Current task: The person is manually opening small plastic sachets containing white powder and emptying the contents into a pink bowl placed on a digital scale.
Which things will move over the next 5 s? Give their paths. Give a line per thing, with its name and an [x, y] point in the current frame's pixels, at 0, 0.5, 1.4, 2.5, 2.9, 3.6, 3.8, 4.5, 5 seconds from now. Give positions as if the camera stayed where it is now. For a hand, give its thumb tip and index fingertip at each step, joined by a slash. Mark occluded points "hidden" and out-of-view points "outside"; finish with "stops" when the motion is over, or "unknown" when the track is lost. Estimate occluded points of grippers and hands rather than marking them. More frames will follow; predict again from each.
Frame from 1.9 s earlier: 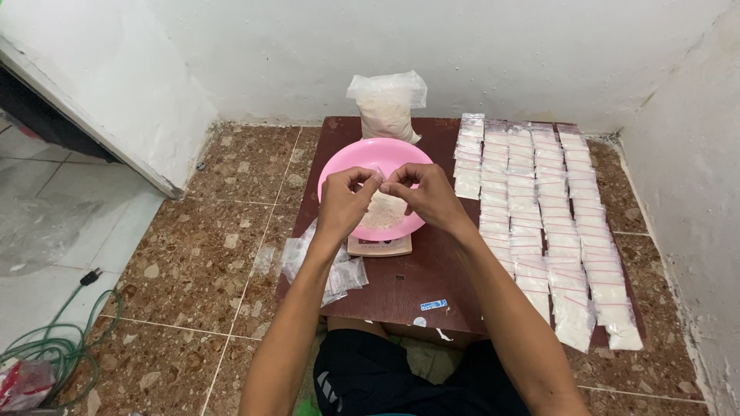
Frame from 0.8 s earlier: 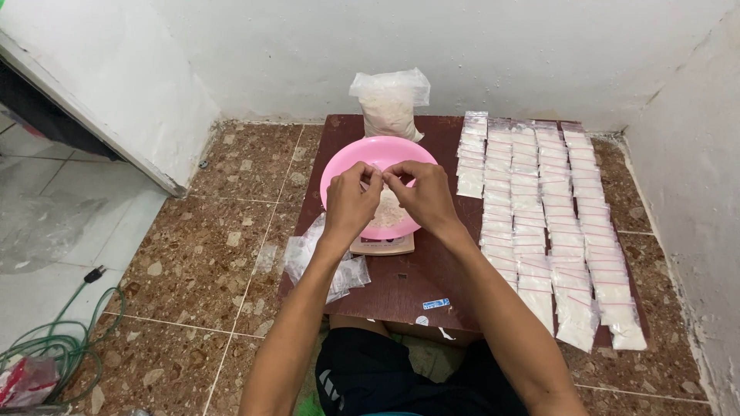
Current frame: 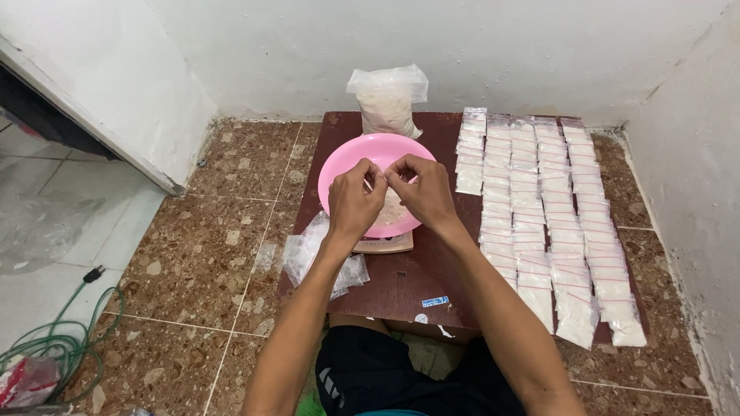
small clear zip sachet of white powder: [384, 178] [382, 179] [386, 174] [386, 184] [383, 186] [372, 186] [366, 182] [375, 188] [379, 189]
left hand: [383, 179]/[380, 183] [381, 180]/[378, 185] [401, 188]/[382, 152] [397, 190]/[390, 167] [397, 193]/[388, 169] [390, 188]/[380, 171] [379, 174]/[373, 167] [370, 160]/[373, 169] [363, 161]/[365, 168]
right hand: [386, 175]/[386, 174] [386, 173]/[387, 173] [394, 170]/[396, 168] [398, 178]/[392, 171] [392, 180]/[387, 173] [387, 177]/[381, 179] [388, 173]/[381, 166] [380, 206]/[385, 205] [394, 193]/[398, 191]

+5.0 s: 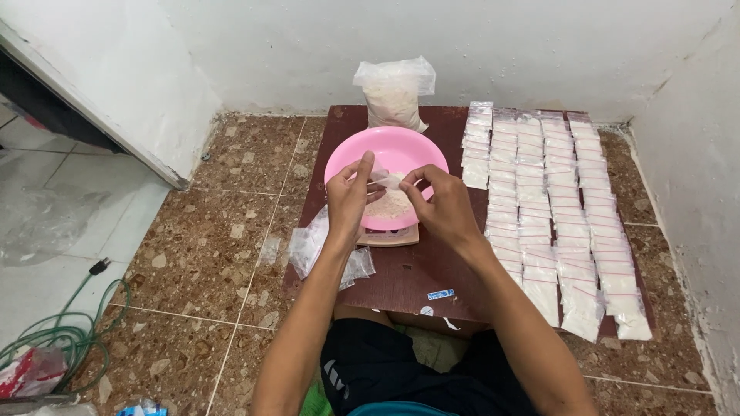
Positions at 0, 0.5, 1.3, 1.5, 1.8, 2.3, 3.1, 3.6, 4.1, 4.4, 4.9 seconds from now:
small clear zip sachet of white powder: [387, 181] [396, 167] [411, 182] [413, 182] [408, 180] [408, 176] [378, 157] [386, 155] [386, 160] [390, 163] [392, 164]
left hand: [371, 153]/[372, 161] [352, 171]/[342, 150] [411, 194]/[415, 161] [409, 193]/[414, 163] [402, 193]/[403, 162] [414, 189]/[406, 158] [405, 152]/[396, 162] [418, 165]/[404, 157] [416, 169]/[401, 159] [421, 172]/[406, 161] [423, 181]/[407, 163]
right hand: [402, 186]/[406, 184] [416, 172]/[418, 171] [424, 170]/[424, 173] [424, 169]/[424, 171] [428, 166]/[427, 168] [422, 161]/[423, 165] [430, 143]/[427, 145] [413, 152]/[414, 134] [401, 157]/[398, 120] [402, 153]/[397, 147] [405, 150]/[400, 146]

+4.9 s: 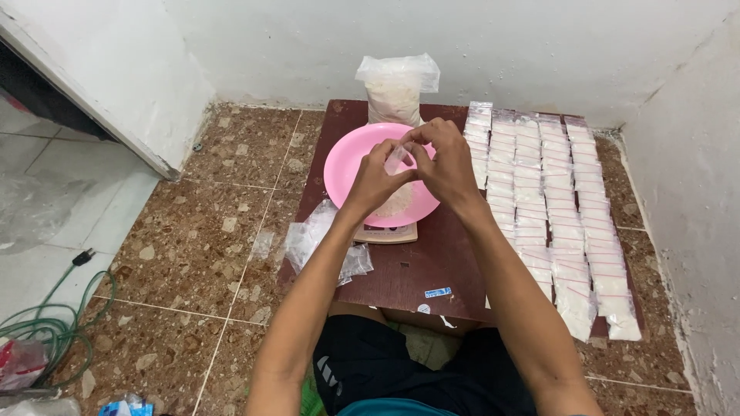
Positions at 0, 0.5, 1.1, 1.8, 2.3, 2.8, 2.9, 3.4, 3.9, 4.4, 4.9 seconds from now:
small clear zip sachet of white powder: [395, 159] [393, 159] [402, 160] [403, 164] [403, 165] [397, 154] [397, 153] [406, 149] [409, 151] [410, 150] [415, 144]
left hand: [425, 177]/[410, 159] [422, 172]/[407, 166] [403, 175]/[408, 154] [400, 181]/[406, 155] [404, 189]/[404, 158] [403, 178]/[397, 151] [402, 178]/[397, 150] [403, 168]/[391, 140] [403, 170]/[392, 142] [402, 168]/[391, 143] [397, 164]/[377, 126]
right hand: [409, 145]/[404, 141] [403, 144]/[400, 143] [418, 140]/[415, 140] [416, 137]/[413, 139] [411, 138]/[409, 134] [415, 167]/[413, 132] [416, 167]/[414, 133] [410, 170]/[415, 174] [397, 180]/[397, 179] [407, 161]/[409, 163] [417, 159]/[415, 158]

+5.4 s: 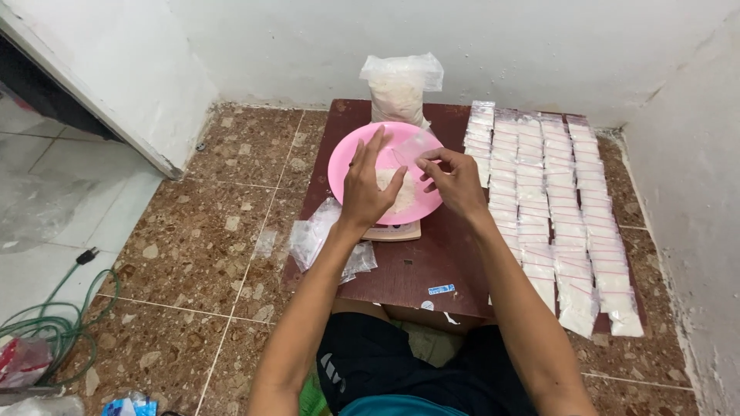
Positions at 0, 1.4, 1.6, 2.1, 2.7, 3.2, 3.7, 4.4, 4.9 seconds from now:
small clear zip sachet of white powder: [416, 149] [414, 163] [408, 151] [400, 152] [399, 158] [400, 156] [399, 161] [405, 167] [404, 175]
left hand: [407, 168]/[388, 128] [400, 164]/[401, 166] [397, 162]/[397, 163] [386, 161]/[387, 164] [386, 163]/[387, 166] [384, 163]/[386, 166] [384, 165]/[386, 167] [393, 166]/[393, 166] [400, 175]/[400, 172]
right hand: [419, 161]/[417, 159] [417, 168]/[416, 166] [418, 165]/[417, 163] [414, 164]/[411, 162] [422, 184]/[419, 136] [418, 189]/[415, 139] [423, 185]/[423, 137] [410, 175]/[415, 171] [406, 178]/[408, 171]

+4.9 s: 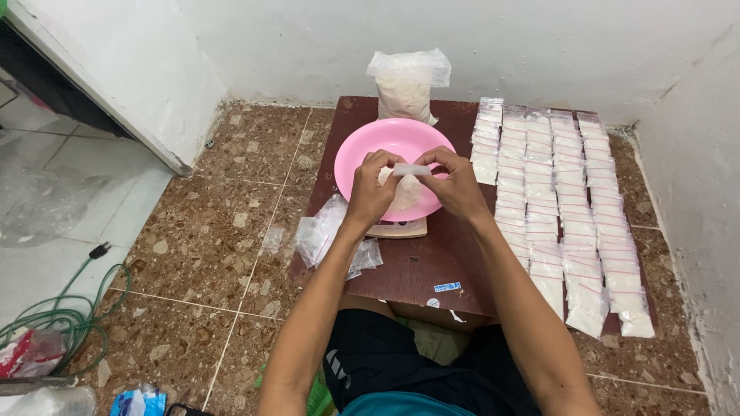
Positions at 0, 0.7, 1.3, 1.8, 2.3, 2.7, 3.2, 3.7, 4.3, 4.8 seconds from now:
small clear zip sachet of white powder: [410, 170] [410, 187] [377, 203] [339, 228] [347, 243] hidden hidden hidden hidden hidden
left hand: [406, 170]/[407, 167] [399, 168]/[406, 166] [365, 193]/[367, 197] [335, 225]/[332, 226] [341, 230]/[340, 224] [481, 243]/[481, 241] [490, 213]/[493, 216] stops
right hand: [412, 173]/[414, 166] [425, 169]/[421, 167] [405, 185]/[402, 182] [487, 201]/[484, 195] [530, 245]/[528, 240] [532, 198]/[531, 191] [511, 166]/[509, 158] [491, 157]/[490, 146] [493, 157]/[493, 154] [506, 153]/[506, 145]

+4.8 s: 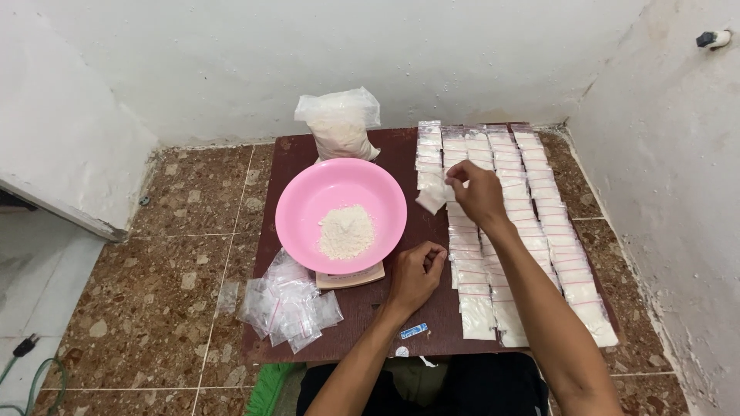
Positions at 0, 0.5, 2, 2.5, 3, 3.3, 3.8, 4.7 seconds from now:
small clear zip sachet of white powder: [434, 196] [443, 225] [359, 238] [344, 231] [341, 230] stops
left hand: [442, 253]/[446, 255] [445, 259]/[449, 258] [362, 230]/[361, 235] [336, 228]/[339, 235] [336, 227]/[339, 235] [338, 228]/[340, 237] [342, 225]/[340, 234] [331, 226]/[334, 237]
right hand: [449, 184]/[447, 175] [455, 219]/[446, 204] [365, 234]/[365, 229] [348, 224]/[347, 226] [341, 224]/[340, 226] [339, 229]/[340, 225] [343, 226]/[340, 223] [338, 222]/[338, 222]

